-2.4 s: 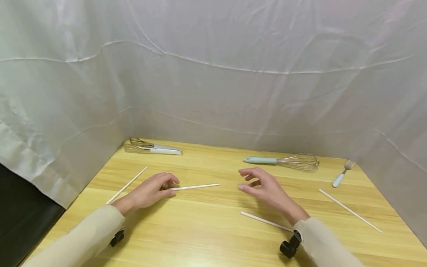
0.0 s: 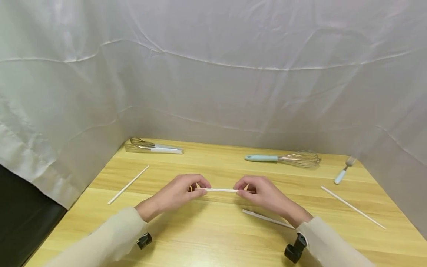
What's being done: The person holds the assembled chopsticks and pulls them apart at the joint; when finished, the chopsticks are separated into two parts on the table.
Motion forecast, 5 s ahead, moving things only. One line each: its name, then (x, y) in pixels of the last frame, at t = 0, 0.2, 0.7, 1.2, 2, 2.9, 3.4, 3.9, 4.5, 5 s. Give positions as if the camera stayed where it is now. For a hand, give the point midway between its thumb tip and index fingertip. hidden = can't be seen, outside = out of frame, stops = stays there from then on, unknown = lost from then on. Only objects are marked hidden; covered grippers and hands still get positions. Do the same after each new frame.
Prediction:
white chopstick handle half: (210, 190) (217, 193) (229, 197) (234, 197) (236, 198) (235, 196) (203, 182) (201, 177) (198, 178) (195, 178)
white chopstick tip half: (238, 191) (246, 194) (259, 199) (263, 200) (266, 201) (265, 199) (302, 187) (305, 193) (312, 195) (314, 194)
left hand: (210, 191) (218, 194) (237, 198) (242, 200) (243, 201) (242, 199) (213, 185) (210, 179) (206, 180) (200, 179)
right hand: (237, 192) (243, 195) (252, 201) (253, 200) (259, 203) (260, 202) (295, 188) (300, 192) (307, 195) (310, 194)

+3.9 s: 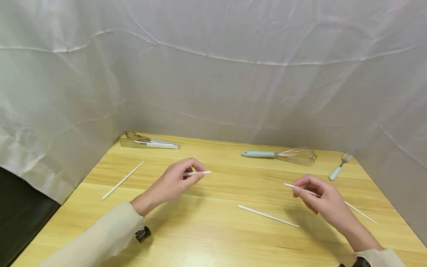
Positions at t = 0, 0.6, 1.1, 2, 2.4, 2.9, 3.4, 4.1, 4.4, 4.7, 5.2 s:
white chopstick handle half: (197, 173) (194, 174) (191, 174) (187, 170) (189, 178) (192, 183) stops
white chopstick tip half: (300, 189) (307, 191) (309, 191) (306, 192) (301, 194) (296, 198) stops
left hand: (206, 175) (202, 175) (196, 175) (188, 171) (189, 178) (192, 184) (192, 184) (169, 175) (144, 176) (127, 182) (121, 188)
right hand: (295, 189) (302, 191) (305, 190) (303, 191) (298, 194) (293, 198) (292, 199) unknown

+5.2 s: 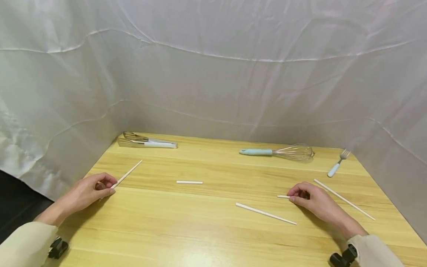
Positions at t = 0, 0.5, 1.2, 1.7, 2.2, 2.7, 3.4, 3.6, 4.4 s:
white chopstick handle half: (111, 188) (115, 187) (143, 181) (173, 184) (197, 193) (221, 200) (234, 201) (234, 200) (232, 197)
white chopstick tip half: (132, 169) (137, 172) (169, 171) (201, 177) (226, 191) (250, 202) (263, 204) (264, 202) (262, 199)
left hand: (118, 187) (119, 186) (146, 181) (175, 184) (198, 192) (218, 200) (229, 200) (232, 198) (238, 198)
right hand: (289, 196) (289, 197) (289, 196) (289, 196) (284, 190) (264, 192) (254, 203) (254, 201) (250, 199)

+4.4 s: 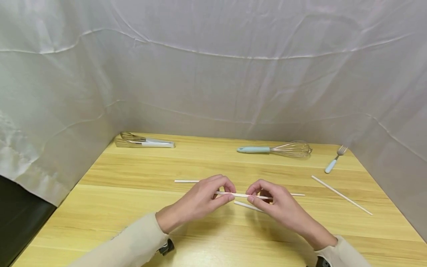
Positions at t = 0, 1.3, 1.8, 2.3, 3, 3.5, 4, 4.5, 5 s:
white chopstick handle half: (230, 194) (230, 194) (230, 195) (188, 176) (188, 182) (187, 186) (185, 188) stops
white chopstick tip half: (259, 197) (260, 198) (260, 198) (298, 188) (300, 196) (298, 203) (294, 204) (292, 203) (291, 202)
left hand: (235, 196) (235, 196) (233, 196) (195, 179) (195, 184) (192, 188) (191, 189) (187, 189) (186, 189)
right hand: (248, 196) (251, 199) (252, 200) (289, 187) (294, 195) (293, 202) (290, 202) stops

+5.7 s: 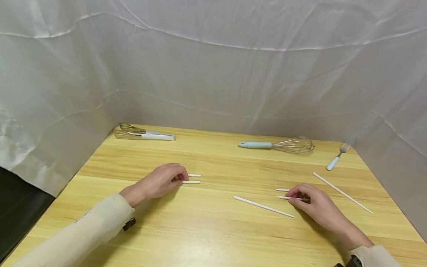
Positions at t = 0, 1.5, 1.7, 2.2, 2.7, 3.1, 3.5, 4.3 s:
white chopstick handle half: (249, 202) (249, 202) (249, 202) (249, 202) (249, 202) (248, 198) (242, 198) (229, 195)
white chopstick tip half: (280, 212) (280, 212) (280, 212) (280, 212) (279, 212) (278, 207) (273, 204) (259, 199)
left hand: (186, 182) (186, 182) (186, 182) (186, 182) (186, 182) (186, 182) (189, 179) (221, 192)
right hand: (288, 197) (287, 196) (286, 196) (278, 211) (279, 212) (278, 208) (274, 205) (263, 200)

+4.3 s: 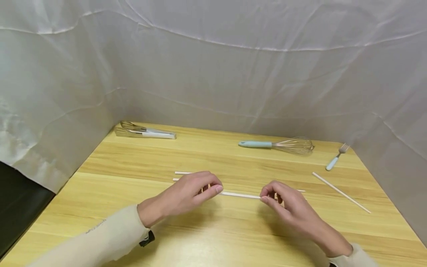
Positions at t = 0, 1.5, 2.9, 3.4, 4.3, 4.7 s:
white chopstick handle half: (230, 194) (226, 193) (220, 192) (194, 180) (188, 186) (185, 189)
white chopstick tip half: (260, 197) (257, 197) (255, 196) (286, 196) (294, 205) (292, 208)
left hand: (222, 189) (233, 194) (223, 193) (202, 182) (194, 187) (191, 189)
right hand: (263, 198) (249, 197) (256, 196) (282, 196) (290, 204) (287, 207)

